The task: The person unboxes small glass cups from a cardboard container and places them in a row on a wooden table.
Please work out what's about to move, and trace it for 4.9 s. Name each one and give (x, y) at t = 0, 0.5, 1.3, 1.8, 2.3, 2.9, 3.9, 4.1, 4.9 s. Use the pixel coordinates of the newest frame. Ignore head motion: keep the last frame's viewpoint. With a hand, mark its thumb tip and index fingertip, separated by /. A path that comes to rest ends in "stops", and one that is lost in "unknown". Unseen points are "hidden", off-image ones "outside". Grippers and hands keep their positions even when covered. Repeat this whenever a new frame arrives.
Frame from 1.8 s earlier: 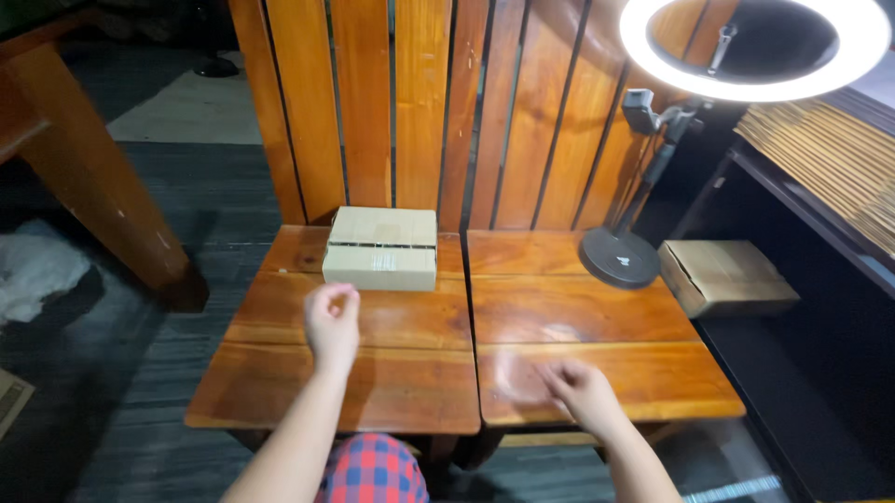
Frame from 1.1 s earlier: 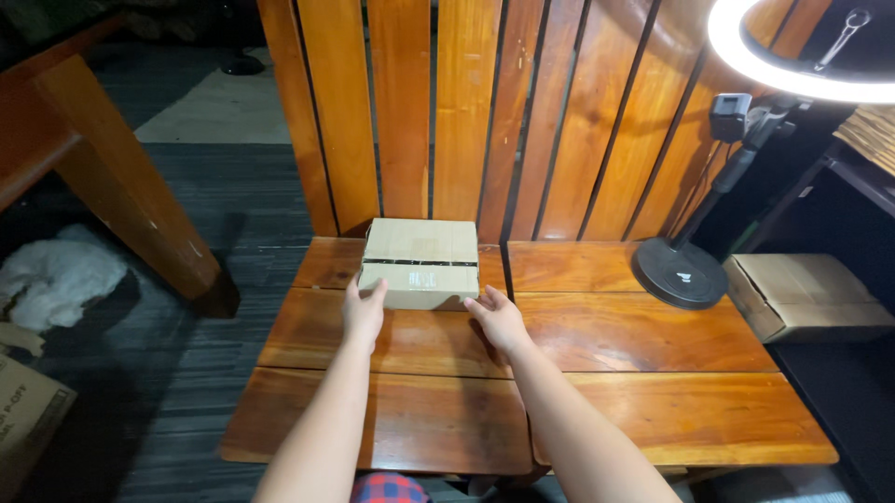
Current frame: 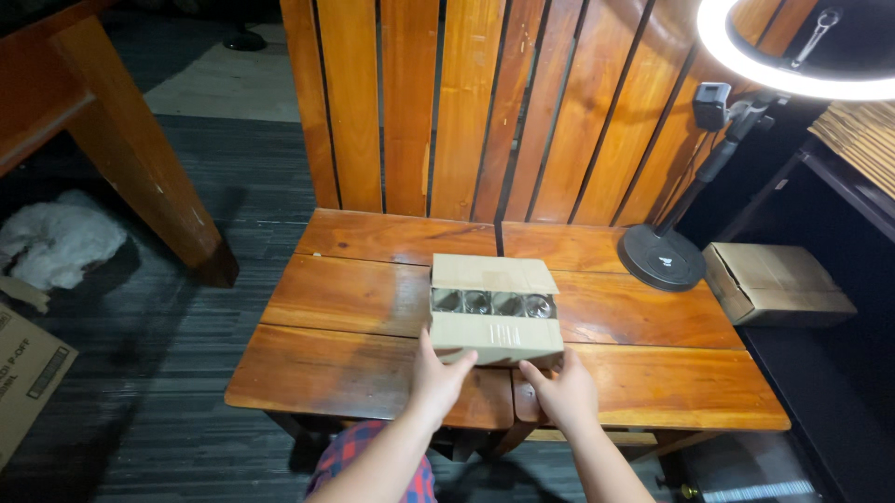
cardboard box with dividers: (494, 309) (516, 332) stops
left hand: (475, 353)/(422, 325) (491, 384)/(439, 344) (476, 354)/(447, 326) (478, 334)/(454, 315) (486, 333)/(469, 317) (484, 237)/(477, 257) (488, 364)/(449, 340) (476, 362)/(463, 343) (455, 348)/(455, 349)
right hand: (522, 366)/(547, 358) (550, 393)/(570, 388) (566, 385)/(584, 360) (562, 354)/(580, 340) (566, 354)/(583, 334) (549, 386)/(578, 347) (562, 397)/(576, 352) (568, 367)/(578, 339) (592, 356)/(592, 340)

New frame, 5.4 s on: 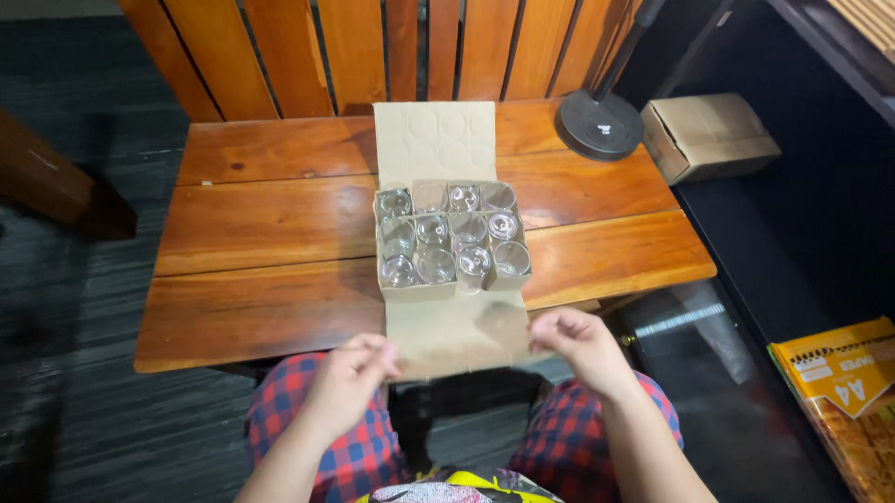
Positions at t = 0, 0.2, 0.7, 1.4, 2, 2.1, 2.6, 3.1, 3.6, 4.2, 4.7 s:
small clear glass cup: (473, 263) (473, 263) (473, 263) (473, 263) (499, 241) (515, 231) (610, 215) (646, 203) (643, 173) (656, 160) (649, 159)
left hand: (391, 349)/(399, 378) (414, 400)/(394, 417) (427, 402)/(405, 396) (460, 268)/(458, 255) (474, 247)/(484, 225) (498, 237)/(493, 210) (613, 224)/(594, 212) (640, 222)/(628, 189) (639, 193)/(627, 173) (646, 178)/(637, 170) (651, 206)/(642, 199)
right hand: (533, 331)/(535, 338) (513, 369)/(516, 359) (508, 359)/(507, 349) (472, 285)/(483, 251) (484, 265)/(507, 228) (502, 245)/(532, 206) (591, 235)/(638, 212) (636, 223)/(663, 198) (631, 187)/(651, 171) (640, 170)/(661, 161) (633, 202)/(647, 191)

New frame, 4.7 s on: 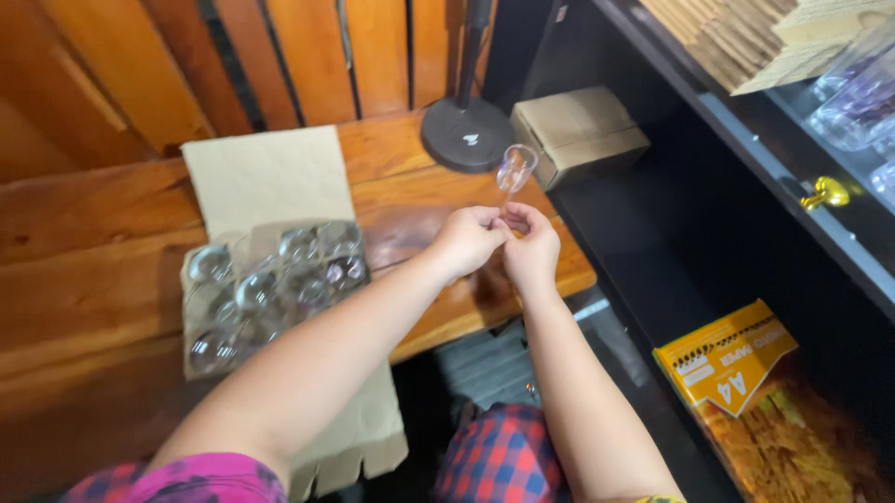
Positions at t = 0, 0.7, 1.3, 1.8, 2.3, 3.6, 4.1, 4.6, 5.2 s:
small clear glass cup: hidden (350, 314) (350, 308) (354, 303) (355, 303) (426, 259) (485, 202) (484, 179) (487, 170)
left hand: (511, 224)/(507, 215) (335, 318)/(333, 295) (347, 323)/(337, 288) (344, 326)/(335, 292) (342, 325)/(333, 291) (421, 271)/(414, 241) (480, 206)/(478, 194) (478, 182)/(473, 172) (496, 183)/(481, 182)
right hand: (496, 220)/(510, 205) (372, 318)/(373, 287) (358, 326)/(365, 285) (360, 328)/(368, 281) (356, 328)/(367, 285) (422, 281)/(443, 236) (474, 213)/(507, 189) (476, 189)/(506, 171) (484, 188)/(499, 185)

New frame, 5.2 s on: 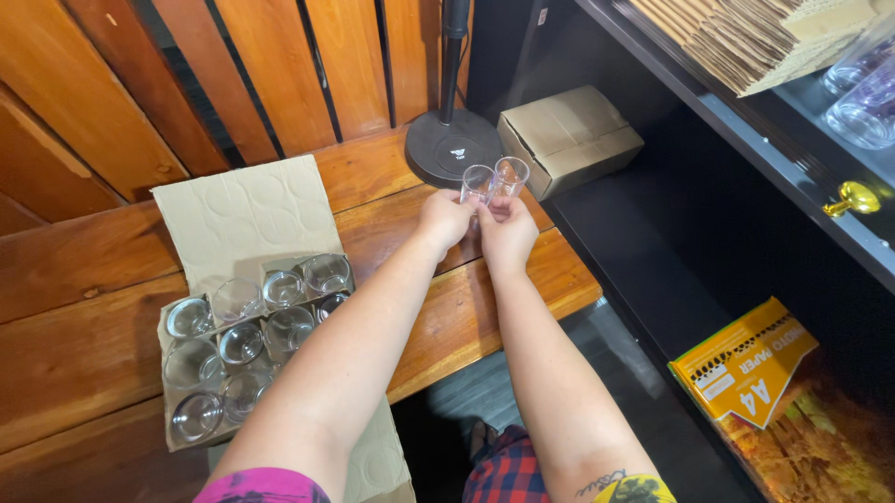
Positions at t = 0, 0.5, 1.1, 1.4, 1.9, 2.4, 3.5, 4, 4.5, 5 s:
small clear glass cup: (246, 395) (246, 395) (246, 395) (246, 395) (243, 390) (244, 387) (232, 390) (293, 329) (423, 225) (438, 198)
left hand: (487, 201)/(472, 199) (474, 252)/(454, 231) (221, 379)/(212, 359) (216, 424)/(206, 392) (222, 418)/(223, 382) (228, 413)/(221, 379) (227, 417)/(220, 369) (288, 359)/(276, 302) (425, 247)/(420, 200) (443, 215)/(432, 189)
right hand: (476, 207)/(491, 203) (463, 223)/(468, 222) (331, 338)/(340, 324) (290, 389)/(281, 366) (269, 403)/(261, 366) (269, 397)/(271, 354) (239, 423)/(250, 362) (295, 367)/(307, 302) (414, 257)/(440, 205) (433, 215)/(454, 190)

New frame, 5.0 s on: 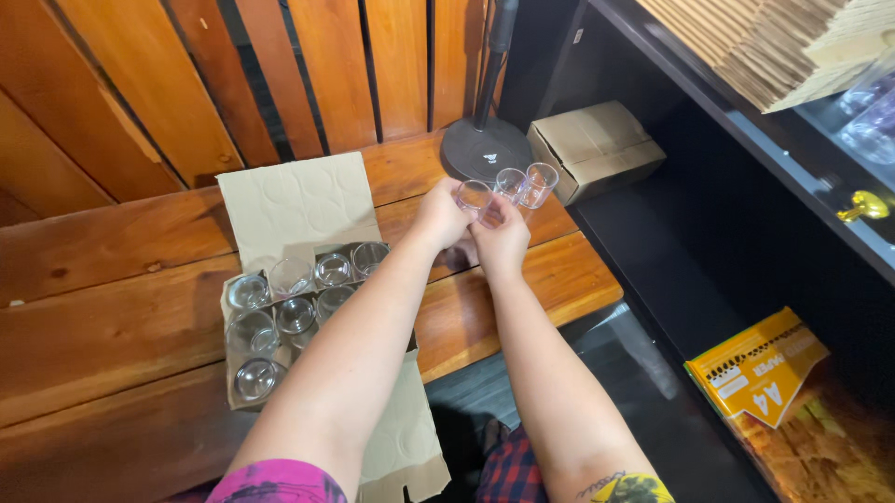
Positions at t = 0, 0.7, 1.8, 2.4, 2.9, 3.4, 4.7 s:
small clear glass cup: (257, 379) (257, 379) (257, 379) (257, 379) (256, 379) (255, 374) (354, 287)
left hand: (477, 217)/(467, 192) (483, 214)/(467, 185) (429, 312)/(411, 283) (227, 385)/(214, 370) (240, 388)/(237, 370) (237, 390)/(243, 368) (366, 303)/(338, 263)
right hand: (469, 216)/(490, 193) (476, 210)/(492, 201) (407, 283)/(416, 262) (302, 355)/(297, 334) (253, 402)/(253, 362) (242, 406)/(273, 364) (360, 323)/(382, 267)

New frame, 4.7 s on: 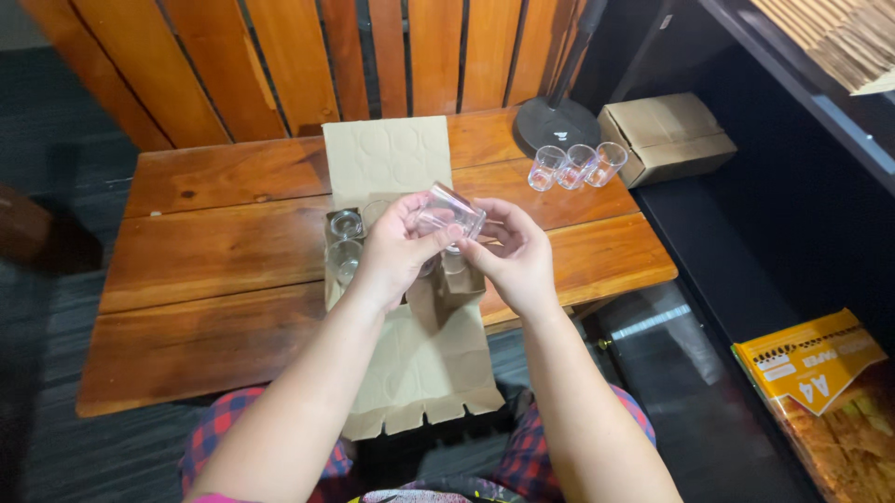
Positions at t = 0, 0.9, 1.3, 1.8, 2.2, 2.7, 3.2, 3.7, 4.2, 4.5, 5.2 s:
small clear glass cup: (450, 215) (513, 177) stops
small clear glass cup: (453, 239) (453, 239) (453, 239) (453, 239) (453, 239) (453, 239) (453, 239) (451, 240) (453, 240) (456, 238) (519, 223)
left hand: (462, 228)/(434, 198) (513, 199)/(502, 164) (521, 192)/(511, 161) (525, 185)/(511, 159) (522, 188)/(501, 151) (445, 249)/(433, 224) (449, 295)/(449, 277) (440, 249)/(440, 244) (440, 259)/(439, 250) (444, 256)/(440, 249) (525, 219)/(503, 216)
right hand: (455, 244)/(476, 201) (505, 199)/(518, 183) (516, 190)/(527, 177) (520, 185)/(528, 179) (518, 192)/(527, 189) (514, 232)/(523, 224) (481, 242)/(486, 229) (454, 260)/(448, 227) (446, 263)/(453, 227) (446, 258)/(458, 220) (519, 244)/(548, 213)

